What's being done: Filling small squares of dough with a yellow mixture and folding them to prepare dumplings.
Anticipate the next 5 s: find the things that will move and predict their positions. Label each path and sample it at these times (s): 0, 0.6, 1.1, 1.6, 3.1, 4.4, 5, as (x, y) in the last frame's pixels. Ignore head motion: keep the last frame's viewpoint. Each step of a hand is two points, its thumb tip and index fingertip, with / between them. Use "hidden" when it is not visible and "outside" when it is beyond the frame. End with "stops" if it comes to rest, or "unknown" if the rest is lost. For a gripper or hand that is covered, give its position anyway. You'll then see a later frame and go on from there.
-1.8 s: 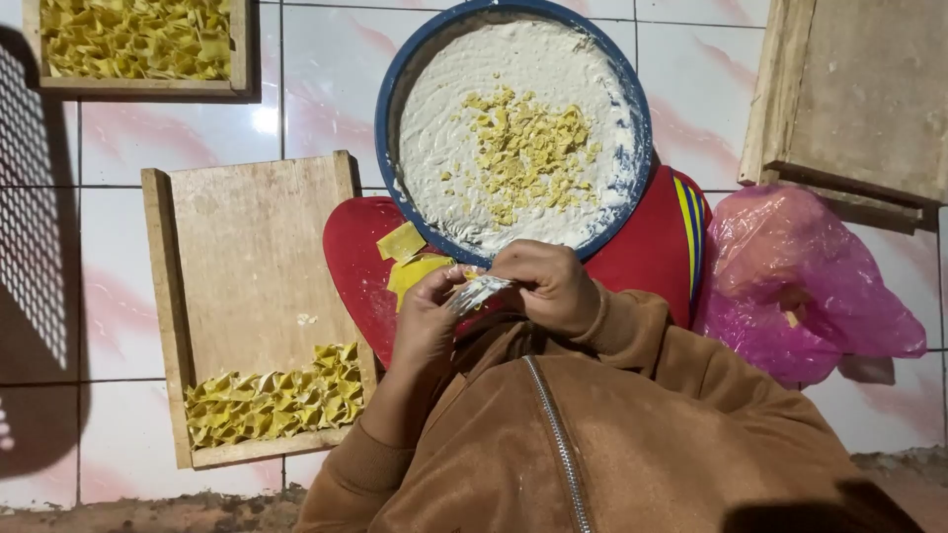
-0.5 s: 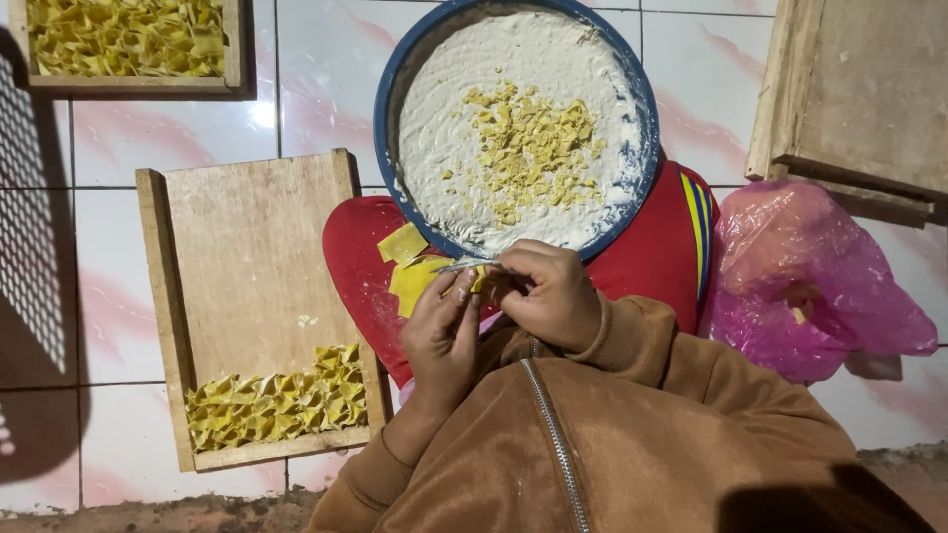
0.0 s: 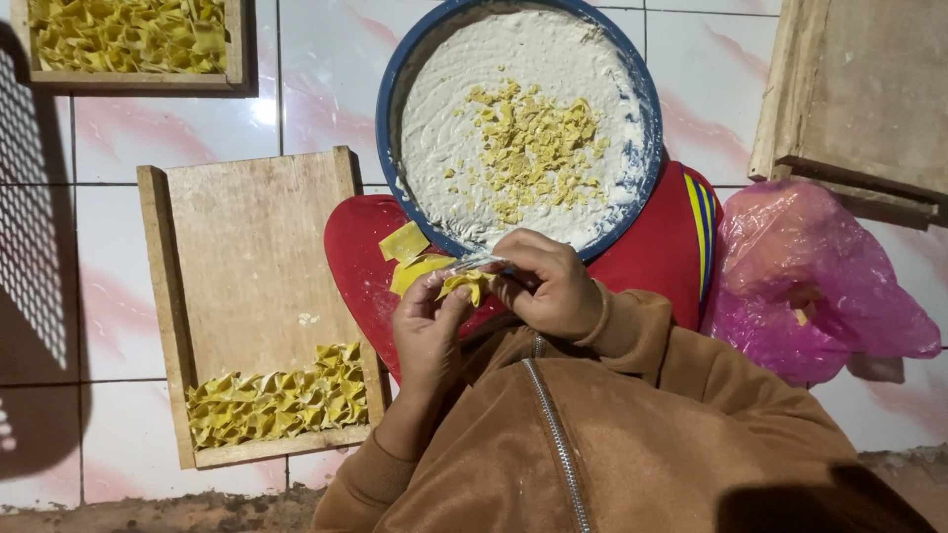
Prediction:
metal fork: (483, 264) (491, 253) (483, 247) (496, 240) (475, 247) (469, 279) (453, 265)
yellow dumpling wrapper: (468, 286) (463, 283) (415, 304) (309, 368) hidden hidden hidden
yellow dumpling wrapper: (416, 272) (416, 272) (416, 272) (416, 272) (446, 259) (455, 298) (428, 271)
left hand: (462, 287)/(450, 273) (468, 289)/(454, 272) (424, 311)/(425, 296) (310, 362)/(305, 363) (416, 255)/(431, 242) (433, 260)/(448, 281) (390, 263)/(418, 251)
right hand: (490, 277)/(481, 265) (486, 282)/(489, 278) (481, 270)/(481, 266) (498, 269)/(488, 259) (514, 260)/(497, 252) (501, 267)/(485, 270) (503, 267)/(486, 262)

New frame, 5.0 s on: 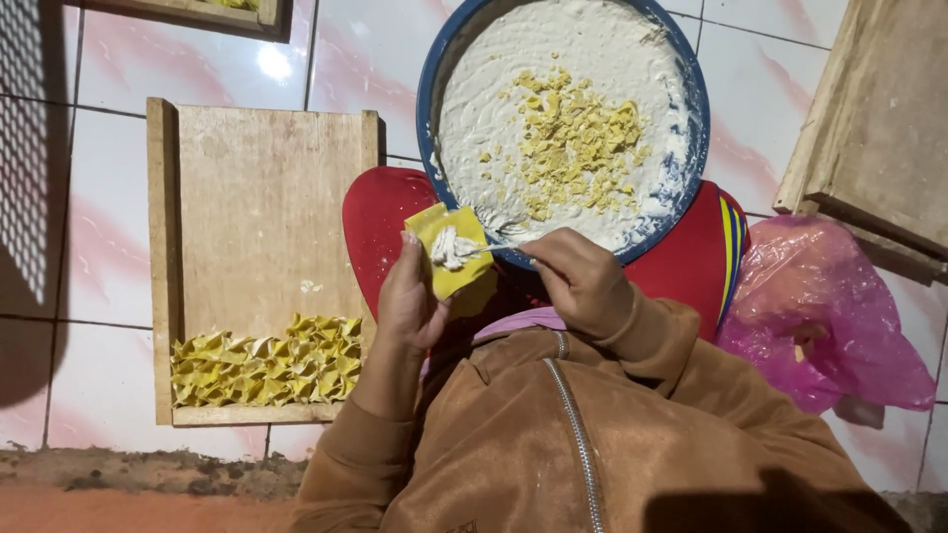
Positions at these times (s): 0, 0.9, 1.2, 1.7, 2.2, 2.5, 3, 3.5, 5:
metal fork: (483, 247) (510, 281) (525, 273) (505, 293) (538, 243) (510, 243) (499, 251) (492, 253) (547, 215)
yellow dumpling wrapper: (455, 250) (475, 290) (477, 282) (484, 277) (503, 283) (498, 268) (480, 271) (477, 274) (291, 319)
left hand: (415, 236)/(443, 228) (472, 246)/(496, 267) (479, 275)/(494, 261) (489, 273)/(490, 259) (492, 278)/(492, 266) (492, 275)/(487, 255) (478, 274)/(470, 259) (479, 273)/(470, 260) (297, 332)/(298, 311)
right hand: (535, 258)/(519, 250) (497, 286)/(494, 267) (510, 275)/(500, 265) (499, 284)/(491, 273) (528, 268)/(524, 276) (498, 287)/(512, 265) (506, 276)/(500, 252) (506, 262)/(490, 252) (544, 241)/(542, 234)

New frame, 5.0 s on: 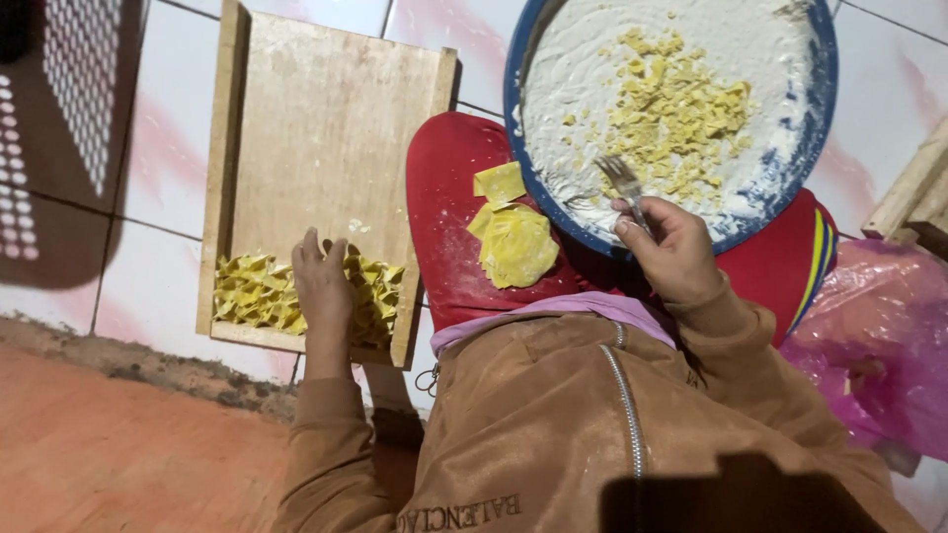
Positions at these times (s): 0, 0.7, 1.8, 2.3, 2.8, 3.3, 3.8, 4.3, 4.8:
metal fork: (627, 191) hidden (568, 230) (573, 259) (567, 253) (566, 266) (589, 226) stops
yellow dumpling wrapper: (517, 244) (540, 231) (540, 218) (560, 237) (555, 268) (556, 247) (570, 253) (570, 265) (579, 248)
left hand: (338, 268)/(343, 247) (528, 279)/(530, 276) (491, 210)/(510, 195) (497, 213)/(512, 242) (530, 221)/(558, 221) (544, 253)/(545, 232) (542, 252)/(548, 238) (547, 267)/(548, 252) (552, 262)/(559, 240)
right hand: (616, 219)/(616, 211) (669, 245)/(670, 254) (598, 239)/(590, 230) (575, 253)/(574, 240) (571, 249)/(565, 240) (585, 248)/(561, 245) (593, 246)/(583, 245) (592, 253)/(588, 265) (562, 270)/(578, 256)

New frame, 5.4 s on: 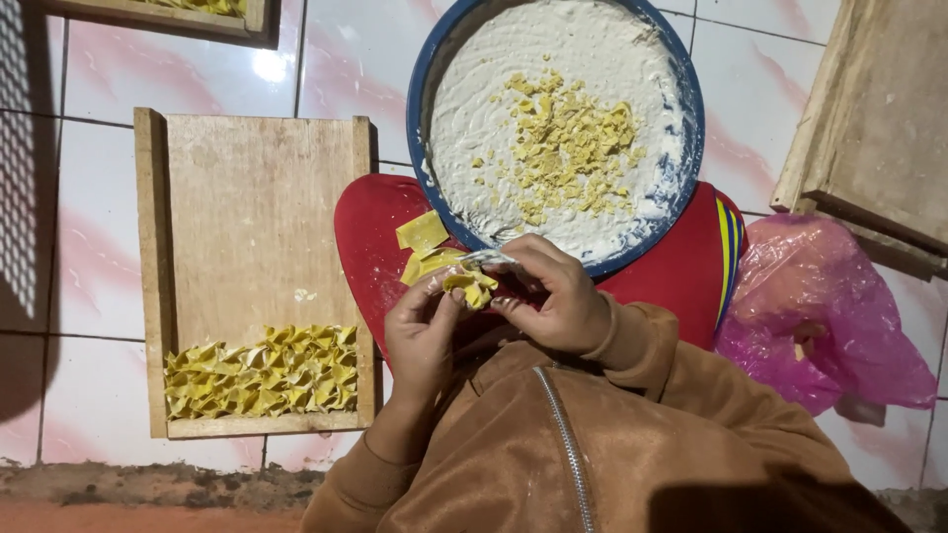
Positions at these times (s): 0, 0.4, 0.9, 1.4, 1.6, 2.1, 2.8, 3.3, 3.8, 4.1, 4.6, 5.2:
metal fork: (487, 259) (473, 273) (501, 245) (521, 222) (517, 222) (522, 229) (561, 239) (554, 254) (534, 235) (533, 236) (541, 225) (518, 231)
yellow dumpling wrapper: (471, 286) (468, 290) (472, 292) (347, 296) (249, 333) (249, 339) hidden hidden hidden hidden hidden hidden
yellow dumpling wrapper: (430, 265) (430, 265) (430, 265) (430, 265) (430, 265) (430, 265) (460, 273) (407, 279) (416, 261) (434, 254) hidden hidden
folded yellow dough square: (422, 232) (422, 232) (422, 232) (422, 232) (422, 232) (422, 232) (422, 232) (422, 232) (422, 232) (422, 232) (413, 217) (495, 249)
left hand: (465, 292)/(460, 274) (477, 288)/(467, 286) (481, 301)/(487, 280) (351, 298)/(354, 294) (259, 331)/(253, 331) (258, 337)/(248, 330) (479, 311)/(476, 312) (396, 287)/(383, 284) (408, 262)/(404, 251) (431, 246)/(424, 237) (436, 237)/(439, 232) (488, 246)/(481, 235)
right hand: (493, 290)/(486, 269) (494, 272)/(480, 267) (482, 270)/(485, 265) (514, 249)/(513, 241) (513, 249)/(508, 240) (539, 248)/(528, 240) (585, 252)/(581, 259) (566, 253)/(565, 260) (558, 245)/(553, 244) (552, 246)/(548, 245) (552, 243)/(551, 241) (504, 271)/(519, 245)

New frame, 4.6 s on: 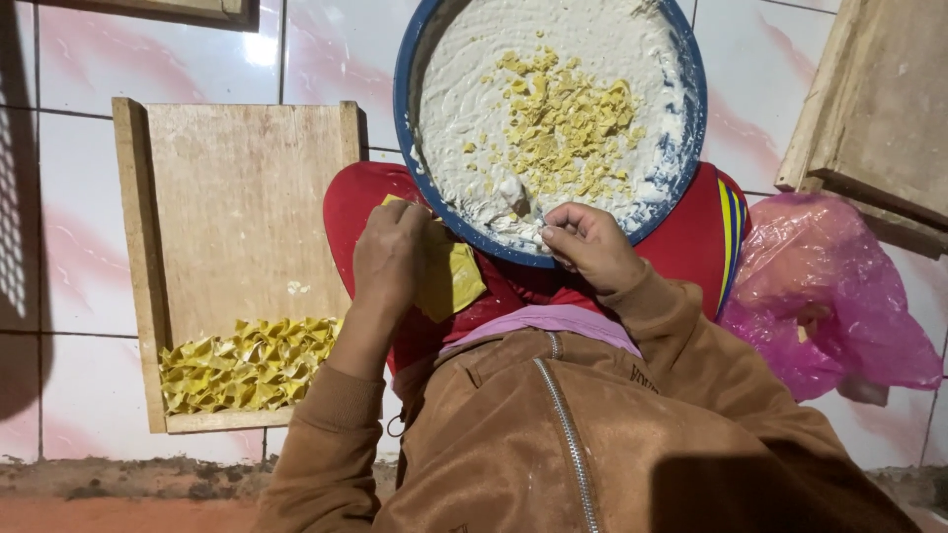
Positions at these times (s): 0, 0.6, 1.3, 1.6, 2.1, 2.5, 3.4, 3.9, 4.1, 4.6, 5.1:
metal fork: (530, 212) (505, 219) (502, 236) (510, 220) (520, 194) (522, 195) (519, 210) (518, 224) (532, 216) (489, 238) (488, 245)
folded yellow dough square: (397, 206) (480, 239) (484, 249) (494, 254) (480, 239) (486, 245) (483, 239) (495, 250) (479, 241) (466, 233) (461, 238)
left hand: (422, 226)/(426, 221) (475, 235)/(468, 224) (463, 225)/(475, 214) (500, 257)/(493, 236) (466, 249)/(470, 231) (457, 253)/(462, 242) (486, 248)/(475, 242) (506, 268)/(502, 255) (473, 238)/(470, 249) (441, 227)/(456, 232) (427, 236)/(447, 227)
right hand: (542, 230)/(541, 228) (491, 261)/(506, 234) (508, 259)/(512, 255) (505, 243)/(514, 234) (508, 235)/(517, 220) (507, 233)/(518, 221) (494, 260)/(509, 231) (502, 262)/(514, 236) (521, 243)/(529, 228) (520, 250)/(504, 237) (519, 250)/(505, 238)

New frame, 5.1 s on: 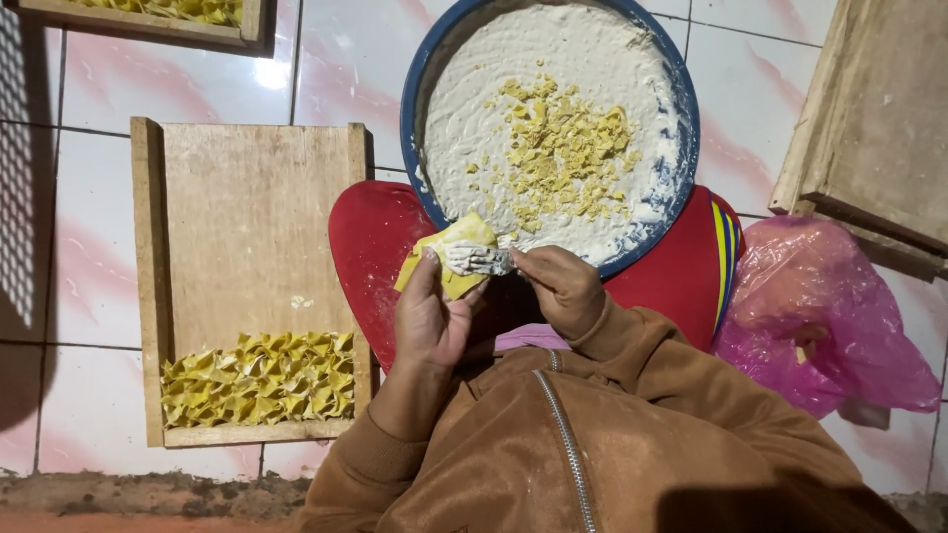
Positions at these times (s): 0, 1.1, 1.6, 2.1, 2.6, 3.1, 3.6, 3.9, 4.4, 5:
metal fork: (490, 261) (503, 297) (496, 298) (484, 299) (496, 295) (510, 273) (539, 272) (536, 290) (541, 239) (518, 254)
folded yellow dough square: (464, 253) (475, 265) (489, 278) (492, 306) (480, 283) (485, 290) (491, 291) (492, 290) (491, 286) (489, 276)
left hand: (431, 251)/(451, 243) (450, 260)/(458, 278) (471, 261)/(485, 310) (455, 258)/(478, 244) (478, 291)/(479, 274) (477, 291)/(476, 272) (476, 297)/(479, 281) (476, 295)/(479, 280) stops
right hand: (520, 266)/(507, 254) (514, 275)/(508, 277) (500, 280)/(492, 270) (511, 275)/(493, 281) (502, 275)/(493, 282) (510, 276)/(503, 259) (515, 282)/(526, 264) (511, 291)/(519, 284) (519, 271)/(516, 263) (486, 302)/(498, 270)

